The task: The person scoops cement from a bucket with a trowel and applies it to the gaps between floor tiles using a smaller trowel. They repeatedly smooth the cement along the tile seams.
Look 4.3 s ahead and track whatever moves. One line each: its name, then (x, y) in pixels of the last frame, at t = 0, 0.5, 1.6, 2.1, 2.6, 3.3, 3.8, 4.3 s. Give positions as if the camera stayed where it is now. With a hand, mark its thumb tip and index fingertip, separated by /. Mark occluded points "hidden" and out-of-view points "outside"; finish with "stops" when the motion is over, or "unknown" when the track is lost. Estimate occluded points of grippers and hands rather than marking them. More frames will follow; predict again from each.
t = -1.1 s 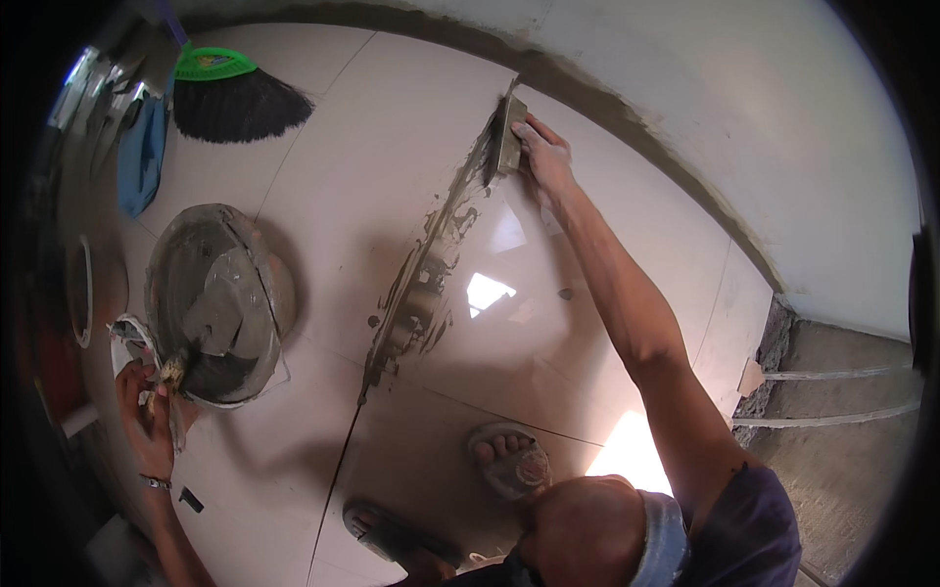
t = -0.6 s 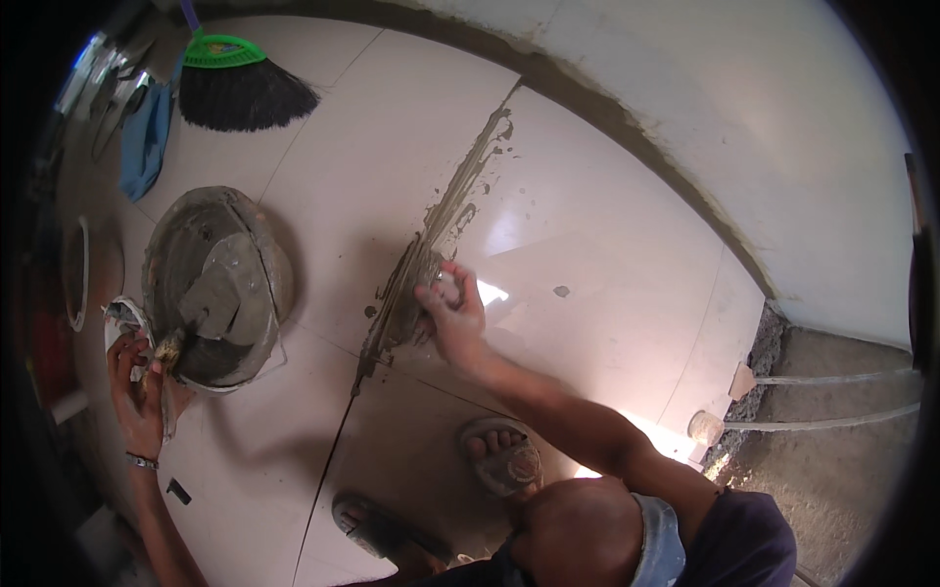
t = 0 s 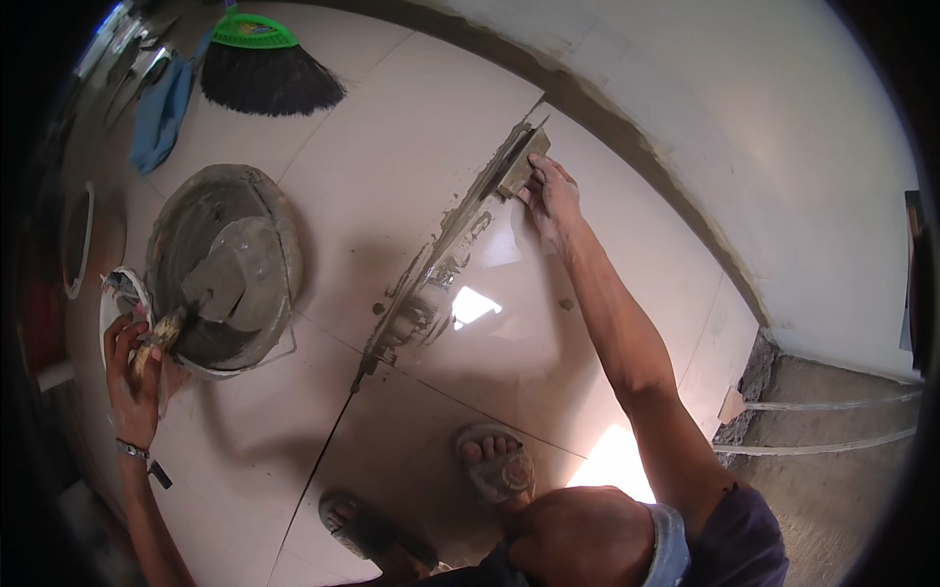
small rectangular grout float: (521, 161) (541, 150) (539, 240) (465, 211) (211, 211) (186, 151) (251, 260) (249, 284)
left hand: (149, 350)/(140, 331) (151, 351)/(143, 331) (94, 350)/(91, 327) (137, 354)/(136, 330) (164, 346)/(153, 328) (172, 342)/(156, 325) (170, 349)/(164, 320) (197, 469)/(187, 438)
right hand: (533, 157)/(533, 154) (561, 144)/(541, 139) (527, 266)/(517, 248) (475, 229)/(456, 201) (225, 190)/(202, 209) (190, 133)/(174, 132) (235, 250)/(229, 230) (246, 268)/(240, 256)

